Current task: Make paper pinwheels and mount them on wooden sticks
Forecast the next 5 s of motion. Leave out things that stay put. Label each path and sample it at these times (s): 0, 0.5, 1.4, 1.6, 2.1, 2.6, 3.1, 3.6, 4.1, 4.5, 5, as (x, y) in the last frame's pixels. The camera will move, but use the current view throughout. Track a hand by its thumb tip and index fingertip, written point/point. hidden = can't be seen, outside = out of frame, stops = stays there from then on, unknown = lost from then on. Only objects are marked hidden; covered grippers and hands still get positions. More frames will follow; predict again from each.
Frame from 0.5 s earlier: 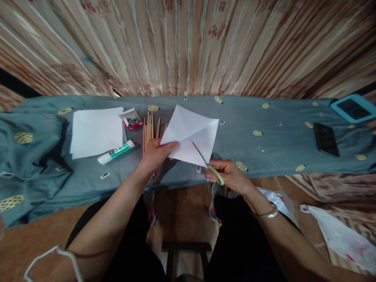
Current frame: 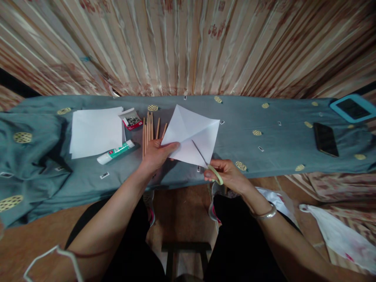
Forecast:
creased white paper square: (191, 136) (191, 135) (197, 158) (197, 160) (197, 138) (192, 129) (195, 121) (183, 121) (169, 109) (178, 113) (178, 114)
scissors with pale green handles: (209, 165) (209, 165) (236, 144) (220, 148) (223, 139) (219, 133) (226, 132) (212, 143) (199, 167) (201, 163) (202, 163)
left hand: (180, 145)/(176, 147) (180, 145)/(177, 145) (183, 158)/(180, 157) (185, 159)/(183, 159) (192, 147)/(189, 139) (196, 146)/(190, 141) (188, 139)/(182, 135) (183, 136)/(177, 136) (170, 126)/(168, 129) (179, 130)/(175, 133) (180, 132)/(175, 131)
right hand: (203, 175)/(201, 172) (203, 175)/(201, 172) (222, 152)/(227, 134) (214, 154)/(215, 140) (215, 144)/(219, 134) (205, 138)/(211, 129) (209, 134)/(213, 132) (203, 142)/(200, 148) (190, 176)/(192, 171) (192, 169)/(193, 167) (193, 170)/(193, 167)

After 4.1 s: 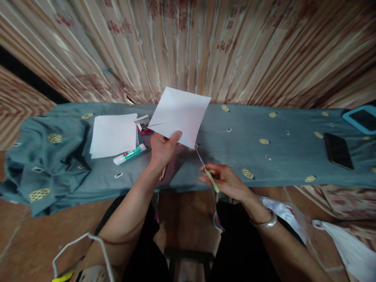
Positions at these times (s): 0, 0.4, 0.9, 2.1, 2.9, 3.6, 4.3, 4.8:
creased white paper square: (180, 117) (189, 121) (189, 121) (191, 121) (191, 123) (189, 123) (192, 125) (191, 126)
left hand: (181, 132)/(178, 135) (189, 136)/(185, 139) (190, 138)/(186, 137) (189, 138)/(184, 133) (189, 138)/(183, 131) (188, 137)/(183, 130) (191, 140)/(185, 133) (193, 140)/(187, 135)

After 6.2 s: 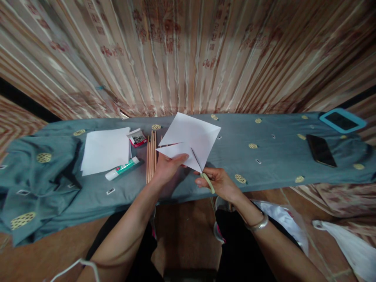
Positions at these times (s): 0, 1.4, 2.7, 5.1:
creased white paper square: (189, 141) (191, 143) (198, 152) (171, 137)
scissors with pale green handles: (203, 173) (204, 171) (226, 154) (197, 179)
left hand: (190, 154)/(183, 152) (192, 157)/(188, 152) (185, 158)/(185, 153) (178, 152)/(168, 140)
right hand: (194, 183)/(194, 179) (195, 181)/(197, 180) (214, 160)/(214, 156) (189, 185)/(189, 187)

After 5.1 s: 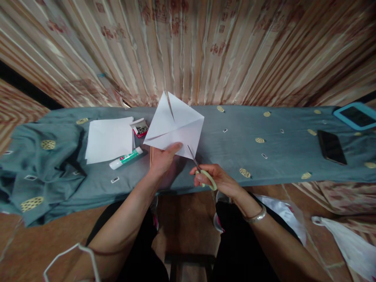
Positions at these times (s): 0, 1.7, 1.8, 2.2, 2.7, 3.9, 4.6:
creased white paper square: (176, 128) (178, 130) (179, 131) (182, 132) (184, 134) (185, 136) (169, 132)
scissors with pale green handles: (201, 171) (198, 170) (198, 170) (200, 168) (201, 168) (201, 167) (228, 158)
left hand: (182, 143)/(172, 131) (184, 145)/(176, 136) (185, 146)/(178, 138) (188, 148)/(179, 138) (190, 150)/(184, 143) (190, 151)/(184, 143) (176, 146)/(171, 139)
right hand: (194, 176)/(193, 179) (187, 178)/(190, 175) (187, 178)/(189, 175) (188, 176)/(190, 174) (189, 175)/(191, 173) (188, 174)/(192, 175) (217, 163)/(216, 161)

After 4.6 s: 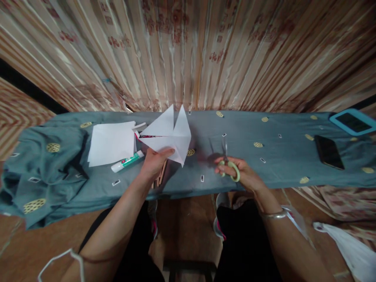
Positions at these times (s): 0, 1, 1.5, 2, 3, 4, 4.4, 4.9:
creased white paper square: (170, 136) (204, 144) (180, 131) (180, 132) (181, 132) (185, 135) (185, 135) (187, 139)
scissors with pale green handles: (227, 162) (226, 148) (212, 165) (206, 172) stops
left hand: (176, 149)/(172, 143) (198, 155)/(196, 145) (183, 144)/(176, 137) unknown
right hand: (217, 167)/(215, 164) (212, 149)/(215, 148) (200, 167)/(201, 166) (196, 177)/(199, 180) (195, 178)/(198, 181) stops

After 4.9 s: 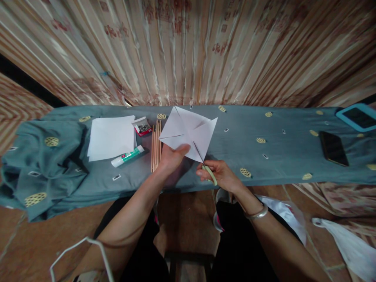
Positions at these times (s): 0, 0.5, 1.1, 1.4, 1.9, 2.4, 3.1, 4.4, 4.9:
creased white paper square: (188, 133) (190, 134) (191, 135) (190, 135) (191, 136) (190, 136) (186, 134) (197, 149) (197, 149)
scissors with pale green handles: (205, 166) (206, 165) (206, 165) (206, 165) (206, 164) (205, 164) (224, 164) (251, 145) (255, 144)
left hand: (191, 144)/(184, 137) (192, 147)/(186, 140) (192, 148)/(185, 138) (192, 148)/(185, 138) (193, 149)/(185, 139) (193, 149)/(185, 137) (189, 146)/(182, 136) (200, 168)/(201, 156) (201, 168)/(202, 156)
right hand: (194, 174)/(198, 174) (194, 174)/(198, 172) (194, 174)/(198, 171) (194, 175)/(198, 171) (194, 174)/(198, 171) (193, 174)/(199, 171) (215, 171)/(219, 165) (249, 151)/(256, 144) (250, 150)/(261, 146)

